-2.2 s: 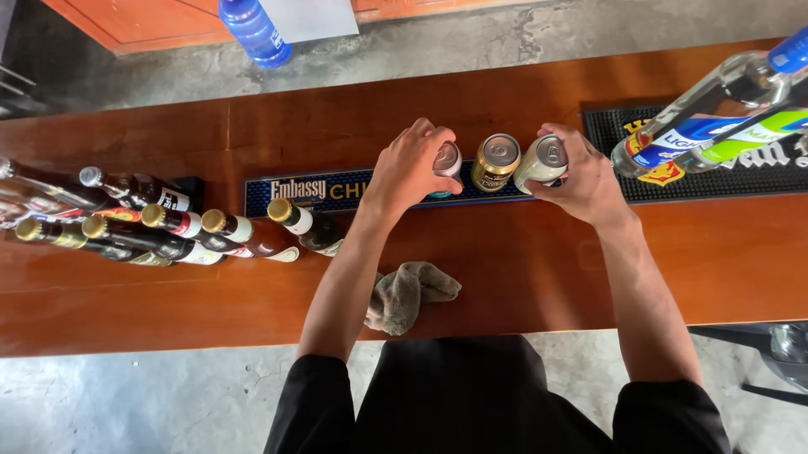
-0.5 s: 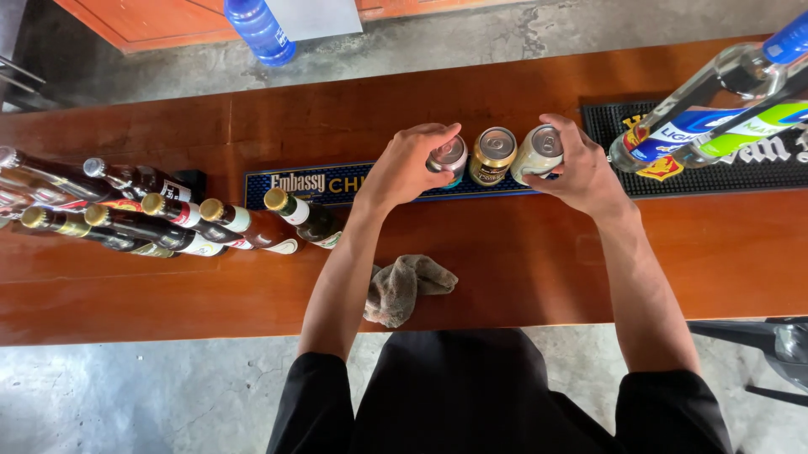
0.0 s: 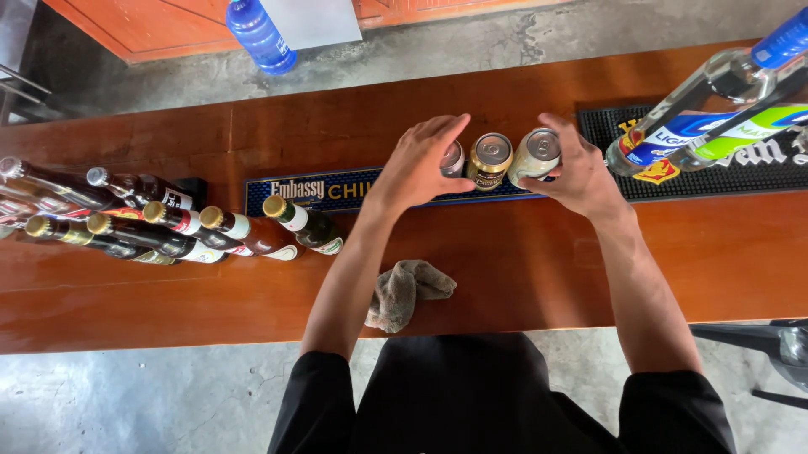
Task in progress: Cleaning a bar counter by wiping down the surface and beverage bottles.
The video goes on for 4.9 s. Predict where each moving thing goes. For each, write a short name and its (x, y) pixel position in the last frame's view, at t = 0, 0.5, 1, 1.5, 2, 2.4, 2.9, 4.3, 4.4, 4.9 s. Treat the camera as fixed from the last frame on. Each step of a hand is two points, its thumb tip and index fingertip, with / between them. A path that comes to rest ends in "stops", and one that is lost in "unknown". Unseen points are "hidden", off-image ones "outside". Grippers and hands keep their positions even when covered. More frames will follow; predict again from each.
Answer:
gold can: (489, 161) (492, 159) (473, 172) stops
tall white can: (534, 158) (539, 154) (510, 170) stops
green beer bottle with gold cap: (308, 227) (308, 227) (308, 227) (308, 227) (308, 227) (316, 217) (368, 168) (359, 181) (357, 183) (341, 187)
amber beer bottle with cream label: (256, 235) (256, 235) (256, 235) (256, 235) (237, 264) (241, 253) (293, 204) (295, 200) (291, 202) (278, 206)
left hand: (467, 185)/(466, 116) (499, 181)/(494, 130) (489, 175)/(470, 110) (218, 251)/(189, 223) (184, 248)/(153, 256) (170, 226)/(156, 239) (253, 164)/(236, 167) (312, 185)/(269, 158) (311, 187)/(268, 159) (307, 188)/(261, 162)
right hand: (521, 182)/(546, 117) (531, 181)/(548, 130) (530, 186)/(557, 117) (496, 200)/(538, 143) (203, 281)/(202, 228) (212, 237)/(234, 215) (286, 166)/(310, 147) (321, 176)/(334, 148) stops

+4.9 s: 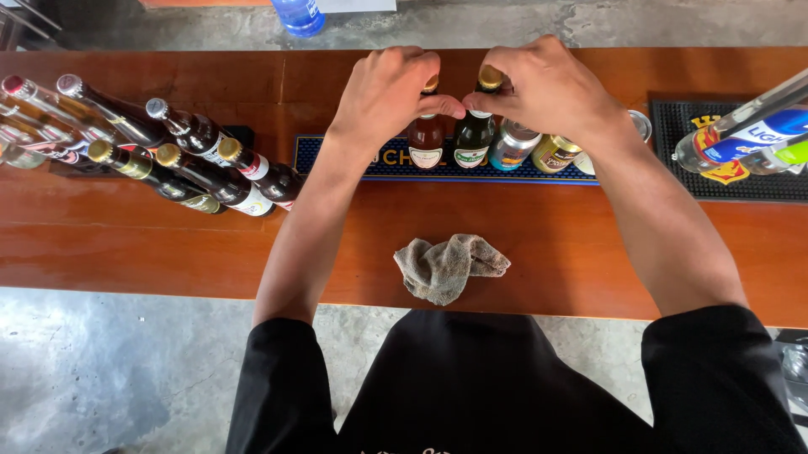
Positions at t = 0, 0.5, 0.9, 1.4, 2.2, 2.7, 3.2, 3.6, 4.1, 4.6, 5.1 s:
green beer bottle with gold cap: (476, 127) (474, 126) (477, 155) stops
amber beer bottle with cream label: (427, 131) (424, 129) (431, 184) stops
dark beer bottle with red neck label: (265, 175) (265, 175) (265, 175) (265, 175) (265, 175) (295, 192) (305, 199) (357, 206) (398, 166) stops
dark beer bottle with white label: (221, 183) (221, 183) (221, 183) (221, 183) (221, 183) (257, 189) (258, 193) (296, 192) (361, 160) stops
left hand: (464, 116)/(418, 82) (463, 113)/(416, 77) (416, 174)/(382, 73) (403, 189)/(397, 129) (239, 195)/(237, 192) (202, 168)/(182, 163) (209, 176)/(195, 170) (248, 160)/(227, 163) (340, 119)/(306, 120) (353, 118)/(322, 115) (351, 118)/(327, 111)
right hand: (472, 105)/(492, 80) (470, 105)/(489, 77) (530, 155)/(560, 65) (573, 169)/(600, 119) (416, 223)/(433, 198) (252, 198)/(241, 162) (271, 206)/(292, 192) (312, 177)/(332, 167) (361, 135)/(380, 123) (375, 132)/(390, 116) (379, 139)/(383, 122)

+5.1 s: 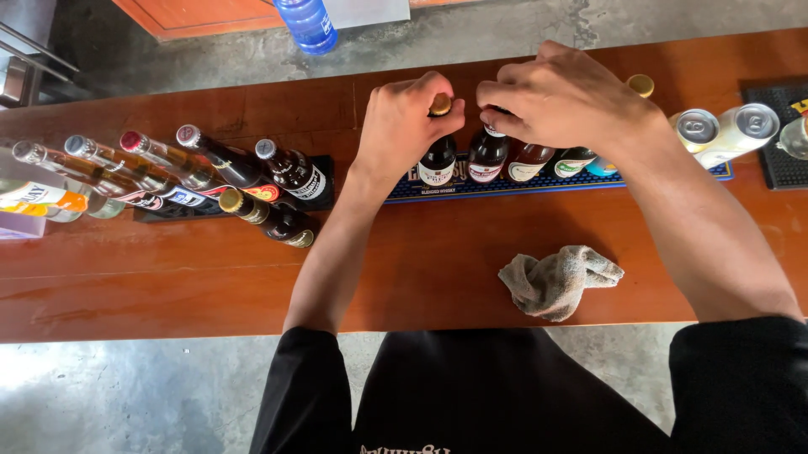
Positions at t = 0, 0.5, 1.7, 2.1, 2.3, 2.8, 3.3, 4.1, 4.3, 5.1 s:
dark beer bottle with black and gold label: (274, 221) (274, 221) (274, 221) (274, 221) (274, 221) (274, 221) (274, 221) (319, 195) (362, 164) (388, 159)
left hand: (460, 103)/(438, 98) (470, 111)/(447, 102) (472, 109)/(448, 100) (471, 107)/(446, 100) (475, 113)/(450, 102) (483, 123)/(460, 91) (263, 216)/(238, 164) (305, 181)/(296, 143) (359, 144)/(349, 106) (389, 136)/(397, 104)
right hand: (491, 119)/(494, 102) (492, 118)/(502, 97) (495, 125)/(514, 99) (497, 129)/(519, 99) (497, 131)/(517, 99) (503, 140)/(520, 98) (486, 146)/(505, 85) (485, 146)/(505, 87) (495, 152)/(510, 88) (500, 151)/(512, 93)

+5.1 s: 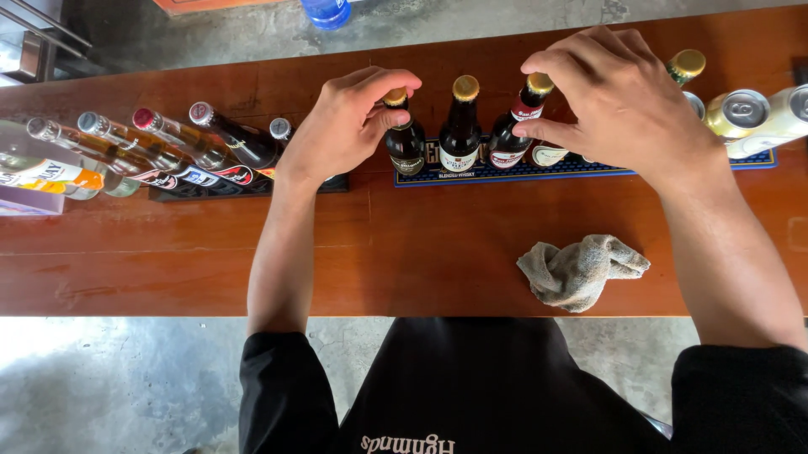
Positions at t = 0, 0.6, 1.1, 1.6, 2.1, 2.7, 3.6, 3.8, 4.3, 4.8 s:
dark beer bottle with red neck label: (515, 130) (515, 128) (512, 128) (465, 118) stops
dark beer bottle with black and gold label: (404, 140) (406, 137) (405, 138) (354, 134) stops
gray cleaning cloth: (579, 270) (579, 270) (579, 270) (579, 270) (562, 259) (454, 227) (485, 224) (607, 225) outside outside
left hand: (405, 115)/(414, 81) (409, 115)/(413, 74) (409, 115)/(414, 74) (401, 121)/(396, 64) (333, 217)/(335, 215) (372, 263)/(371, 259) (426, 268)/(430, 257) (495, 286)/(503, 267) (619, 309)/(626, 287) (613, 308)/(624, 293)
right hand: (522, 130)/(538, 68) (524, 124)/(537, 69) (523, 109)/(538, 70) (539, 155)/(567, 94) (553, 257)/(613, 226) (448, 240)/(461, 215) (492, 243)/(493, 229) (604, 242)/(623, 225) outside outside

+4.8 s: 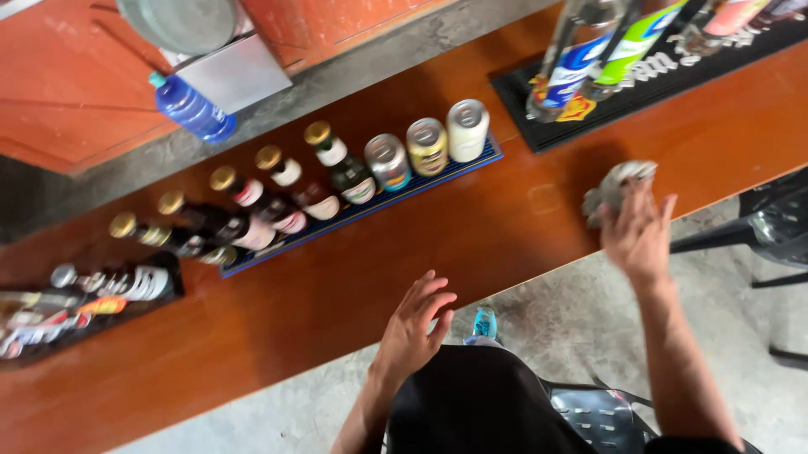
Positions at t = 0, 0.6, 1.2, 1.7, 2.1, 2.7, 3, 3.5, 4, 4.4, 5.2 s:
gray cleaning cloth: (619, 193) (352, 323) (250, 394) (245, 331) (275, 322) (418, 284) (512, 250) (627, 182) (745, 122) outside outside
left hand: (449, 312)/(450, 296) (341, 359)/(331, 336) (231, 390)/(227, 373) (263, 342)/(240, 321) (305, 353)/(274, 311) (429, 294)/(430, 262) (510, 272)/(518, 229) (626, 217)/(632, 163) (745, 167)/(760, 109) outside outside
right hand: (606, 207)/(631, 185) (368, 337)/(361, 320) (278, 366)/(286, 350) (275, 344)/(256, 325) (310, 365)/(289, 328) (421, 344)/(437, 288) (511, 305)/(533, 254) (622, 214)/(650, 183) (745, 131)/(773, 116) outside outside

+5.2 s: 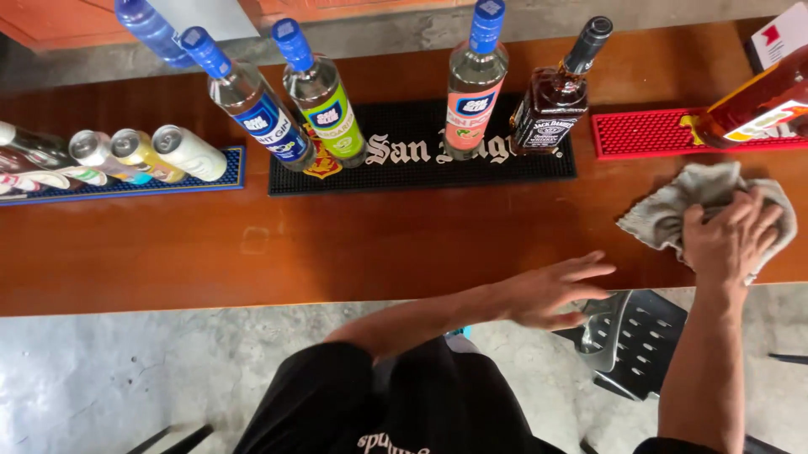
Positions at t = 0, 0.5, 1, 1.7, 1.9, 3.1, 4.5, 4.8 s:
gray cleaning cloth: (707, 217) (586, 246) (298, 267) (305, 272) (378, 271) (515, 255) (371, 168) (301, 203)
clear gin bottle with blue label: (256, 111) (256, 111) (256, 111) (256, 111) (256, 111) (268, 110) (334, 214) (338, 236)
left hand: (585, 320)/(605, 293) (384, 308)/(392, 291) (254, 334)/(256, 319) (269, 311)/(268, 297) (320, 299)/(320, 284) (299, 133)/(229, 105) (372, 238)/(341, 198) (372, 240)/(354, 204)
right hand: (698, 206)/(756, 195) (520, 254)/(575, 222) (276, 330)/(263, 285) (321, 308)/(286, 289) (393, 306)/(365, 288) (502, 272)/(484, 242) (374, 183)/(368, 145) (301, 191)/(304, 168)

